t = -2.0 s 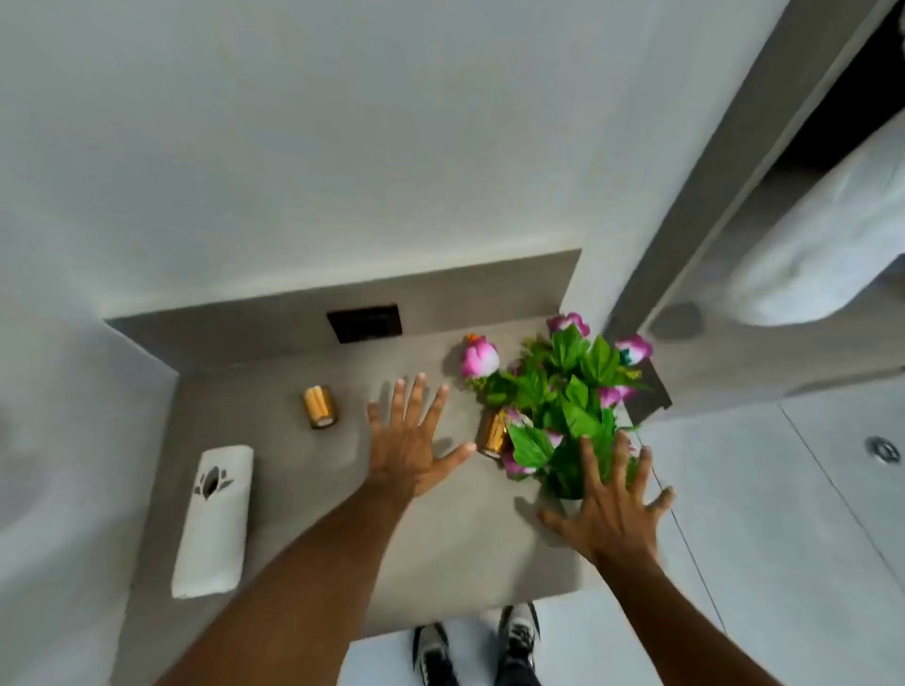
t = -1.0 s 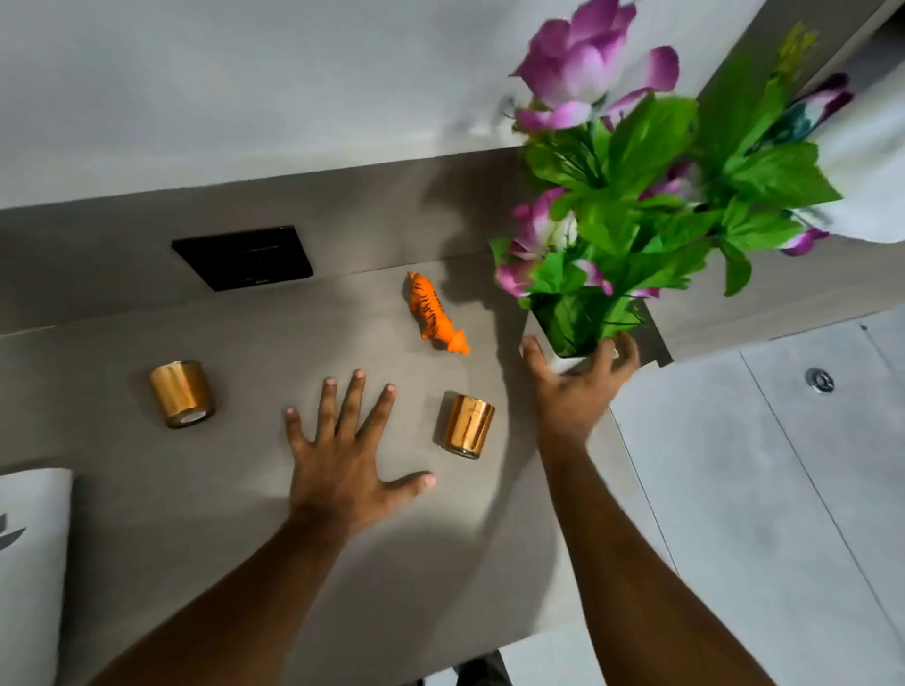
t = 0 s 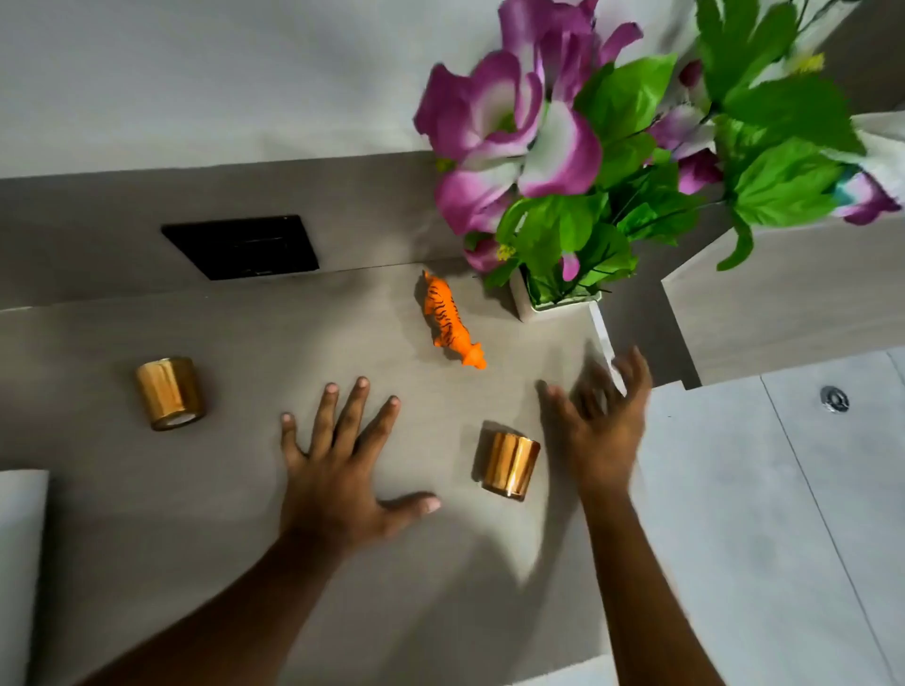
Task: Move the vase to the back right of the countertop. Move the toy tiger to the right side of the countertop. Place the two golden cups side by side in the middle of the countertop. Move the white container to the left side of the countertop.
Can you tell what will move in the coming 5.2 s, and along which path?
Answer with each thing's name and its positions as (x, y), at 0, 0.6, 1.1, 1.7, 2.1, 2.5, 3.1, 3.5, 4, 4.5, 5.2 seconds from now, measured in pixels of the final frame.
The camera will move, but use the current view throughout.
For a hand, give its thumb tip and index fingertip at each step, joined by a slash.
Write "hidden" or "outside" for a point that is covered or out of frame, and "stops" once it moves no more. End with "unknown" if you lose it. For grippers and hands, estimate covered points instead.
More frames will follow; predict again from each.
golden candle cup: (511, 464) (511, 464) (511, 464) (484, 464) (342, 418) (326, 314) (336, 300) (330, 301) (338, 297) stops
golden candle cup: (170, 392) (170, 392) (170, 392) (170, 392) (170, 392) (173, 359) (181, 308) stops
white air freshener container: (18, 566) (18, 566) (18, 566) (18, 566) (18, 566) (18, 566) (18, 566) (18, 566) outside outside outside
left hand: (436, 501)/(393, 401) (431, 496)/(389, 399) (434, 498)/(389, 393) (432, 497)/(386, 401) (211, 436)/(137, 438) (191, 337)/(195, 362) (216, 312)/(151, 301) (239, 384)/(141, 364) (47, 562)/outside outside outside
right hand: (545, 386)/(619, 346) (476, 356)/(485, 345) (433, 301)/(460, 309) (471, 456)/(511, 449) (341, 426)/(379, 381) (311, 318)/(363, 287) (308, 313)/(365, 284) (300, 323)/(360, 297) (120, 488)/(158, 406) (132, 480)/(174, 401) (124, 479)/(164, 399)

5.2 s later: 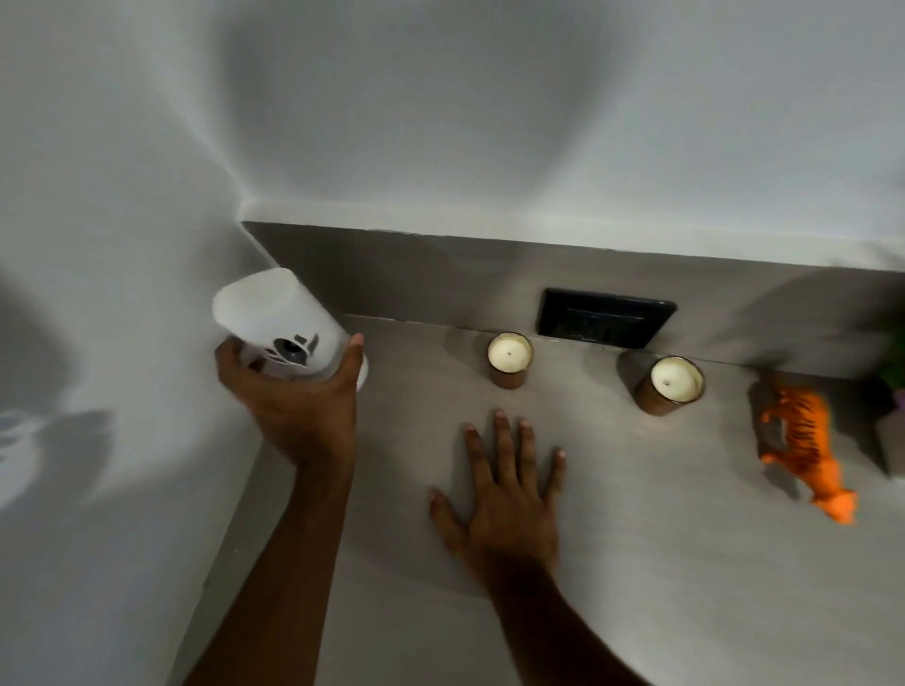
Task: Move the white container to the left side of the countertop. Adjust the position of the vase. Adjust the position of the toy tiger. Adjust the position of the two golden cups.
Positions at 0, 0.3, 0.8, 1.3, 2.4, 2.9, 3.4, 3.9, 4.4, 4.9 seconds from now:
white vase with purple flowers: (894, 417) (894, 417) (894, 417) outside outside stops
orange toy tiger: (809, 448) (809, 448) (809, 448) (809, 448) (809, 448) (782, 405) (831, 421) (837, 444) stops
white air freshener container: (290, 332) (374, 374) stops
right hand: (434, 492)/(469, 428) (458, 489)/(475, 449) outside outside (839, 535)/(854, 520) (772, 401)/(796, 406) (822, 411)/(843, 425) (718, 452)/(745, 438) (632, 392)/(676, 366) (649, 401)/(713, 382)

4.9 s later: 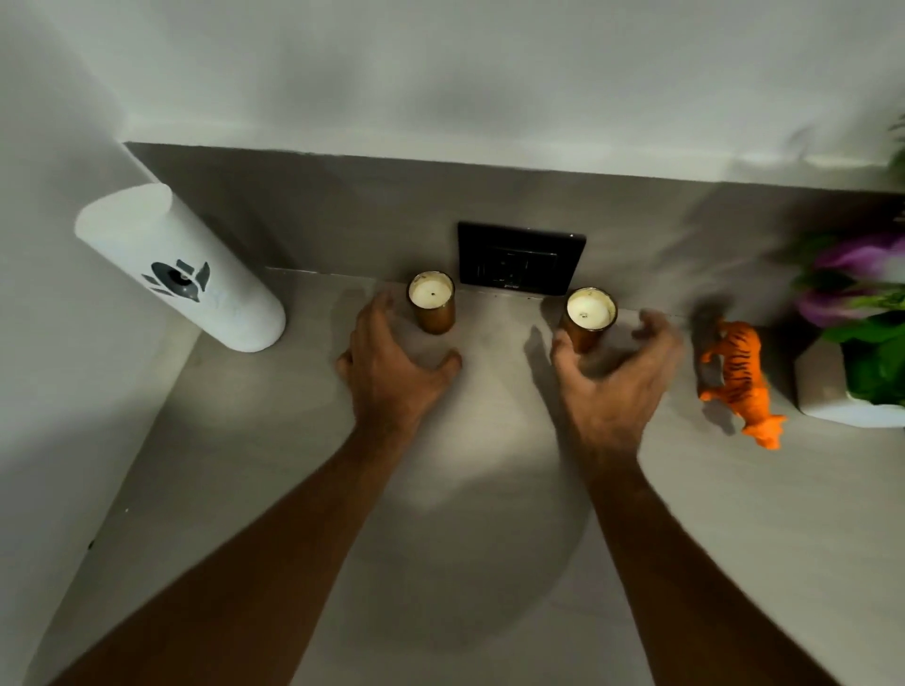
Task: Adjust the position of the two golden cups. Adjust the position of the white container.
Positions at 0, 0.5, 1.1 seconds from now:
white air freshener container: (184, 272) (209, 277) (208, 242)
left hand: (458, 351)/(390, 297) (270, 305)/(164, 308) (252, 249)/(168, 257)
right hand: (561, 337)/(628, 322) (379, 431)/(396, 397) (378, 429)/(387, 384)

